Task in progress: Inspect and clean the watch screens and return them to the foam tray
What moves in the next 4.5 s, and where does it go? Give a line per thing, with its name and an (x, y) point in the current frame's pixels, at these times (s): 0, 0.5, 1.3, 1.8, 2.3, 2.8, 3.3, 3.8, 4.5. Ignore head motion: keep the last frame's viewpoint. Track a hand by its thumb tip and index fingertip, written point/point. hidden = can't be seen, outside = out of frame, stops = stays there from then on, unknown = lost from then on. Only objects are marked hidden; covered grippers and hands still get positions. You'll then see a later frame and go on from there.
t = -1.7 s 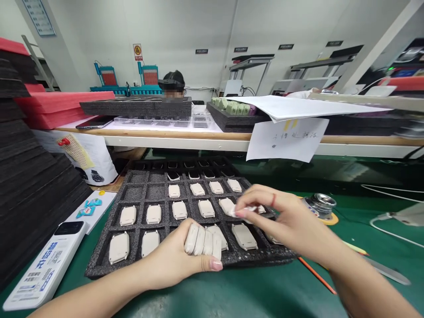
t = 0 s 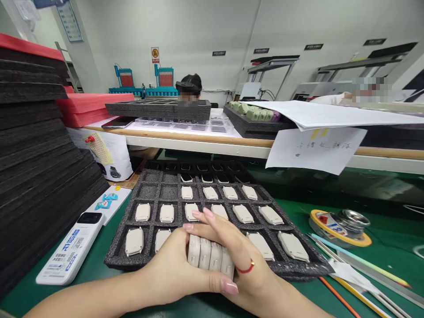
stack of beige smartwatch bodies: (210, 255) (213, 269) (223, 255) (212, 246) (211, 242) (213, 244) (209, 248) (209, 250) (217, 255)
white cleaning cloth: (351, 276) (351, 276) (351, 276) (351, 276) (351, 276) (298, 217) (204, 242) (204, 244) (201, 233)
left hand: (242, 291)/(231, 236) (234, 284)/(239, 254) (243, 317)/(209, 204) (236, 280)/(215, 227) (235, 267)/(219, 222) (238, 279)/(218, 235) (235, 276)/(216, 241) (237, 277)/(216, 243) (242, 278)/(234, 251)
right hand: (197, 277)/(207, 215) (218, 288)/(194, 205) (201, 275)/(229, 190) (195, 266)/(214, 193) (331, 237)/(317, 236) (306, 230)/(302, 230) (213, 243)/(212, 251) (214, 239)/(215, 247) (209, 234)/(205, 239)

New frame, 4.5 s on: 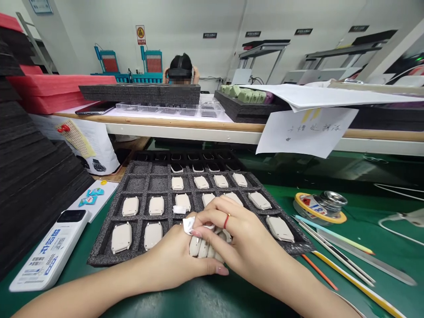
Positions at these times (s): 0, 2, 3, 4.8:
white cleaning cloth: (189, 225) (200, 228) (204, 217) (304, 227)
left hand: (231, 268)/(223, 240) (222, 260)/(210, 241) (231, 278)/(220, 238) (226, 270)/(208, 223)
right hand: (197, 226)/(193, 232) (197, 234)/(198, 230) (209, 224)/(206, 233) (288, 203)/(287, 205)

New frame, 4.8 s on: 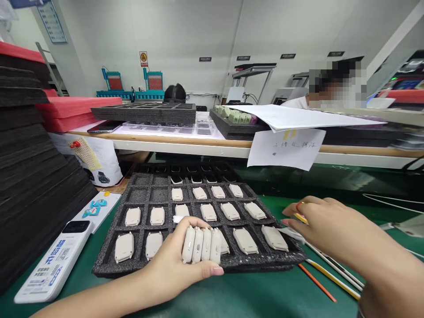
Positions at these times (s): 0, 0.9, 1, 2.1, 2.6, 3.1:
stack of beige smartwatch bodies: (201, 246) (210, 256) (210, 257) (199, 268) (199, 267) (202, 255)
white cleaning cloth: (293, 234) (317, 267) stops
left hand: (222, 273)/(206, 231) (206, 257)/(213, 230) (210, 258)/(213, 228) (218, 285)/(207, 242) (215, 281)/(207, 244) (209, 265)/(206, 244)
right hand: (279, 212)/(278, 214) (194, 272)/(203, 199) (194, 270)/(202, 200) (237, 248)/(219, 192) (223, 219)/(193, 202) (292, 215)/(295, 230)

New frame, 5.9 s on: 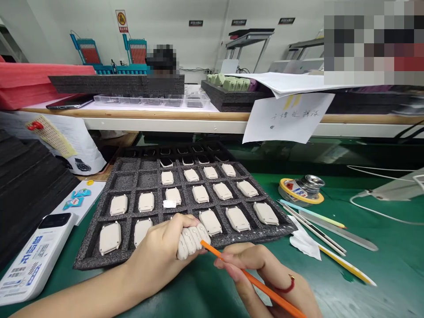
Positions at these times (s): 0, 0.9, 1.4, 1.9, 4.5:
orange stick: (252, 279) (217, 277) hidden hidden (227, 276)
right hand: (229, 263)/(228, 271) (219, 278)/(209, 288) unknown

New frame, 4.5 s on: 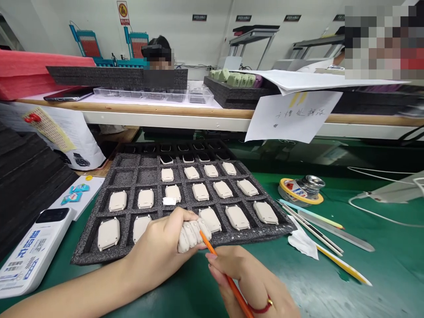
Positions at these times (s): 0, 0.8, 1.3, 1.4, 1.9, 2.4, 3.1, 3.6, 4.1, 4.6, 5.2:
stack of beige smartwatch bodies: (193, 235) (194, 237) (190, 235) (189, 234) (187, 236) (192, 237) (192, 239) (193, 239) (193, 263) (187, 271) (182, 255)
white cleaning cloth: (303, 241) (303, 241) (303, 241) (303, 241) (303, 241) (358, 214) (244, 254) (244, 257) (316, 231) (318, 239) (318, 239)
orange stick: (227, 275) (248, 277) (378, 297) (393, 258) (300, 256) stops
yellow and white toothbrush: (342, 264) (342, 264) (342, 264) (342, 264) (342, 264) (377, 210) (243, 241) (245, 246) (329, 228) hidden hidden
left hand: (198, 241)/(194, 222) (199, 242)/(196, 226) (196, 240)/(192, 222) (196, 240)/(191, 221) (195, 242)/(195, 218) (198, 246)/(201, 224) (203, 250)/(203, 220) (202, 248)/(203, 220) (206, 277)/(207, 236) (202, 284)/(205, 244) (203, 270)/(198, 230)
right hand: (223, 266)/(212, 275) (231, 263)/(223, 266) (311, 257)/(297, 262) (340, 233)/(321, 250) (323, 242)/(316, 241) (354, 213)/(349, 208) (249, 228)/(258, 233) (248, 234)/(250, 242) (316, 217)/(318, 229) (216, 268)/(196, 206) (209, 199)/(172, 198)

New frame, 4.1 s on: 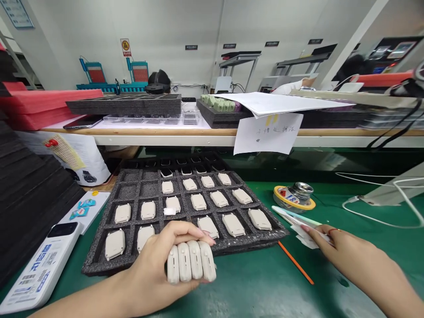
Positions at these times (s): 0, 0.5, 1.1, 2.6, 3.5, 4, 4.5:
stack of beige smartwatch bodies: (191, 262) (185, 267) (181, 253) (176, 238) (171, 234) (168, 239) (170, 238)
white cleaning cloth: (307, 236) (296, 237) stops
yellow and white toothbrush: (317, 231) (308, 250) stops
clear screen protective film: hidden hidden hidden hidden (184, 209) (189, 194) hidden
left hand: (204, 277)/(201, 237) (199, 280)/(198, 241) (199, 267)/(193, 230) (199, 250)/(192, 219) (167, 219)/(186, 217) (162, 217)/(185, 222) (164, 217)/(185, 220)
right hand: (306, 222)/(311, 234) (208, 261)/(192, 212) (200, 204)/(172, 206) (173, 250)/(171, 197) (189, 233)/(191, 211) (195, 240)/(192, 205) unknown

